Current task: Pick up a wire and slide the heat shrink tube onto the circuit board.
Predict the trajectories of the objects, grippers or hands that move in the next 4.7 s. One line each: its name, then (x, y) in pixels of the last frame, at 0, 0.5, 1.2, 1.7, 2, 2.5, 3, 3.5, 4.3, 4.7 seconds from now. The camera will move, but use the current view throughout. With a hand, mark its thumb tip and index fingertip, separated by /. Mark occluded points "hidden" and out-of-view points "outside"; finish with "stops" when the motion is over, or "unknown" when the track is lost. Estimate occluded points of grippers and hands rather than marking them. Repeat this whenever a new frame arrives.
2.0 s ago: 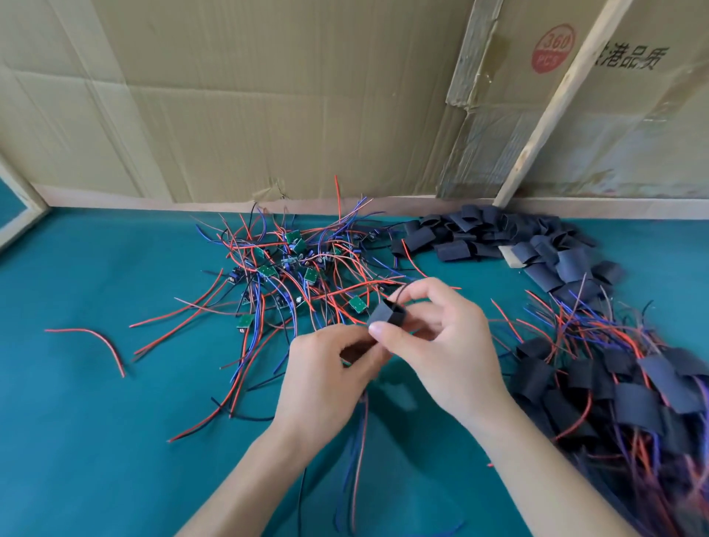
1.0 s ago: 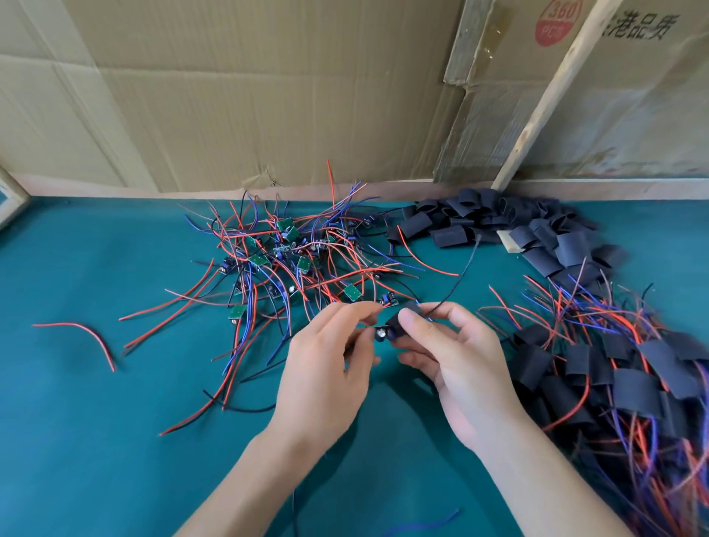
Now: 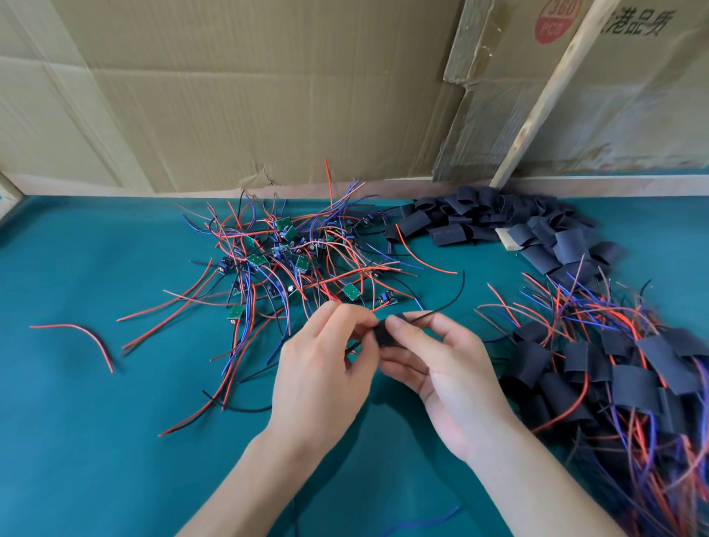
black heat shrink tube: (387, 332) (513, 313) hidden hidden hidden hidden hidden hidden hidden hidden
small circuit board with wires: (384, 297) (384, 297) (389, 295) (392, 340) (394, 381) (384, 399) (379, 393) (380, 394) (382, 381) (386, 344)
black heat shrink tube: (448, 235) (448, 235) (448, 235) (448, 235) (448, 235) (448, 235) (445, 241) (459, 244) (407, 321) (416, 330)
left hand: (363, 331)/(372, 322) (398, 341)/(392, 355) (377, 353)/(385, 355) (387, 335)/(391, 341) (401, 353)/(408, 376) (399, 364)/(413, 362) (393, 363)/(407, 363) (393, 365)/(406, 363) (397, 348)/(401, 360) (396, 361)/(390, 333)
right hand: (391, 325)/(393, 323) (490, 287)/(487, 308) (386, 297)/(383, 294) (417, 330)/(424, 320) (379, 411)/(396, 387) (472, 242)/(471, 227) (460, 246)/(442, 233) (454, 261)/(457, 239) (407, 322)/(409, 313) (418, 331)/(423, 320)

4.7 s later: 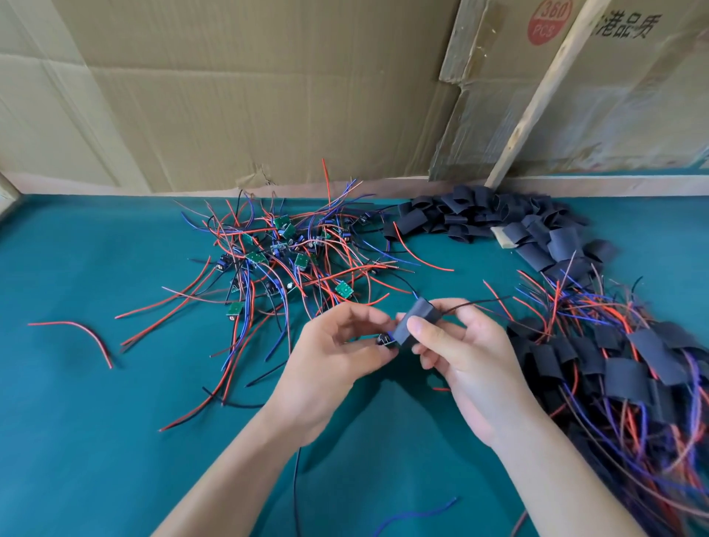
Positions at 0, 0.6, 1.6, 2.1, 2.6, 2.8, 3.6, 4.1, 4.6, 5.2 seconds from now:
small circuit board with wires: (384, 339) (392, 325) hidden hidden hidden hidden hidden hidden hidden hidden
black heat shrink tube: (414, 322) (420, 317) (465, 323) hidden hidden hidden hidden hidden hidden (590, 372)
small circuit board with wires: (343, 289) (343, 289) (343, 289) (343, 289) (387, 294) (406, 296) (373, 359) (374, 370) (365, 353) (372, 368)
black heat shrink tube: (411, 221) (411, 221) (411, 221) (411, 221) (411, 221) (411, 221) (411, 221) (396, 225) (387, 309) (402, 317)
left hand: (394, 356)/(387, 328) (388, 336)/(383, 327) (410, 359)/(423, 350) (398, 372)/(409, 371) (345, 338)/(355, 335) (351, 336)/(357, 330) (376, 328)/(393, 343) (380, 342)/(390, 359) (367, 325)/(375, 339) (375, 338)/(386, 355)
right hand: (415, 326)/(420, 315) (416, 315)/(425, 315) (470, 310)/(451, 309) (438, 300)/(430, 296) (358, 298)/(358, 295) (399, 297)/(404, 291) (419, 262)/(413, 266) (417, 249)/(412, 239) (416, 332)/(391, 312) (419, 340)/(411, 328)

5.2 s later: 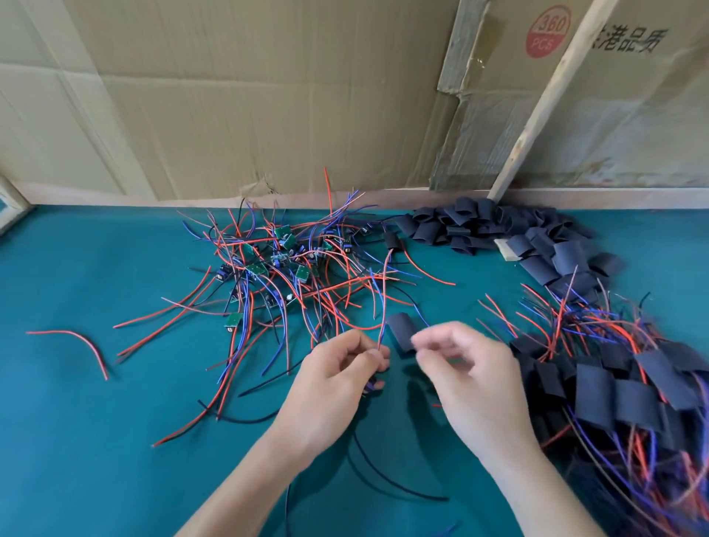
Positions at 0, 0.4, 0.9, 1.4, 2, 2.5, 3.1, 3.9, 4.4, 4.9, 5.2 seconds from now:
small circuit board with wires: (370, 384) (368, 384) (370, 387) (372, 391) (381, 401) (381, 400) (381, 399) (394, 362) (390, 371) (404, 368) hidden
black heat shrink tube: (402, 332) (414, 351) (388, 359) (494, 309) (522, 306) (496, 313) (507, 315) (424, 347) (420, 348) (425, 350) (414, 358)
left hand: (374, 353)/(385, 371) (372, 352)/(385, 373) (372, 355)/(387, 363) (389, 378)/(382, 391) (396, 380)/(391, 392) (404, 390)/(397, 400) (401, 376)/(400, 385) (400, 367)/(396, 335) (362, 385)/(409, 333) (390, 375)/(401, 345) (386, 371)/(393, 344)
right hand: (419, 356)/(411, 343) (407, 366)/(400, 358) (380, 377)/(391, 373) (488, 321)/(490, 286) (518, 308)/(526, 291) (497, 317)/(501, 304) (509, 319)/(513, 284) (412, 353)/(430, 331) (399, 356)/(417, 332) (419, 346)/(419, 326) (402, 361)/(406, 346)

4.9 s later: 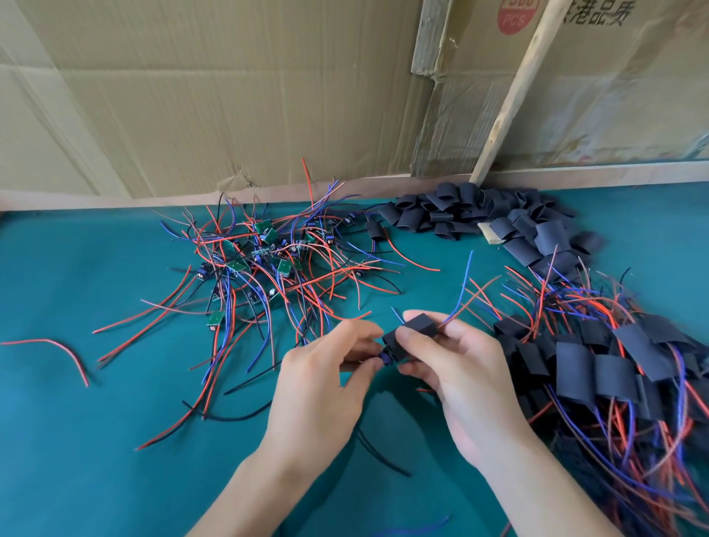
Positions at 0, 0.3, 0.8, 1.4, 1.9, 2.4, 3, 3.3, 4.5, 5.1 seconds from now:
black heat shrink tube: (410, 337) (400, 345) (500, 345) (488, 401) (488, 401) (488, 401) hidden hidden hidden hidden
black heat shrink tube: (552, 237) (552, 237) (552, 237) hidden hidden (344, 343) (371, 333) (383, 352) (338, 319) (423, 270)
small circuit board with wires: hidden hidden hidden hidden hidden hidden (301, 331) (301, 286) hidden hidden
left hand: (375, 363)/(383, 333) (370, 360)/(374, 332) (406, 367)/(409, 357) (384, 378)/(398, 380) (324, 334)/(308, 330) (310, 325)/(318, 303) (319, 322)/(329, 315) (305, 287)/(324, 296) (330, 309)/(361, 300) (359, 330)/(379, 330)
right hand: (400, 333)/(401, 313) (385, 349)/(389, 333) (475, 293)/(473, 309) (495, 230)/(491, 217) (531, 227)/(512, 230) (353, 326)/(327, 306) (367, 328)/(325, 291) (372, 349)/(329, 337) (332, 339)/(344, 319) (433, 263)/(437, 263)

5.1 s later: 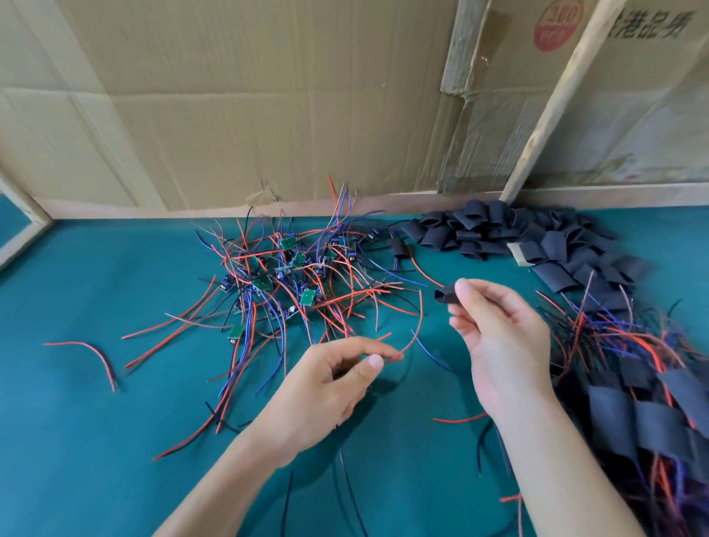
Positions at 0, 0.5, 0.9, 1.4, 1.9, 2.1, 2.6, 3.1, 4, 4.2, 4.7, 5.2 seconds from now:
black heat shrink tube: (448, 295) (444, 299) (436, 311) (371, 334) (384, 323) (388, 322) (375, 337) (374, 333) (373, 338) (373, 352) (475, 363) (512, 448)
small circuit board with wires: hidden hidden hidden (358, 359) (372, 341) (379, 344) (365, 344) (363, 342) (365, 348) hidden hidden hidden
left hand: (378, 354)/(399, 355) (384, 364)/(406, 368) (362, 343)/(385, 351) (343, 383)/(372, 330) (363, 359)/(369, 321) (370, 352)/(370, 350) (368, 354)/(361, 340) (365, 350)/(355, 334) (367, 361)/(362, 330) (372, 365)/(373, 345) (396, 390)/(398, 364) (377, 376)/(387, 372)
right hand: (459, 287)/(463, 287) (450, 289)/(459, 289) (435, 303)/(444, 294) (368, 336)/(387, 302) (389, 319)/(402, 308) (392, 316)/(406, 306) (375, 327)/(387, 316) (383, 327)/(387, 314) (364, 336)/(380, 320) (360, 334)/(369, 327) (459, 341)/(461, 350) (408, 303)/(404, 292)

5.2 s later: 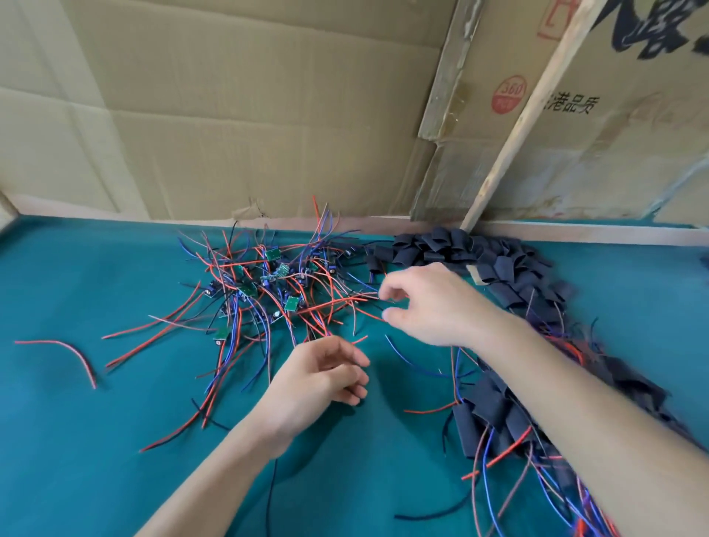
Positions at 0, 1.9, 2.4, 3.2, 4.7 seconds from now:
small circuit board with wires: (291, 303) (410, 356) (399, 353) (388, 346) (388, 346)
left hand: (353, 375)/(362, 371) (385, 392)/(377, 368) (380, 412)/(377, 387) (322, 366)/(357, 333) unknown
right hand: (382, 310)/(379, 301) (133, 514)/(136, 510) (377, 354)/(364, 355) (504, 272)/(495, 268) unknown

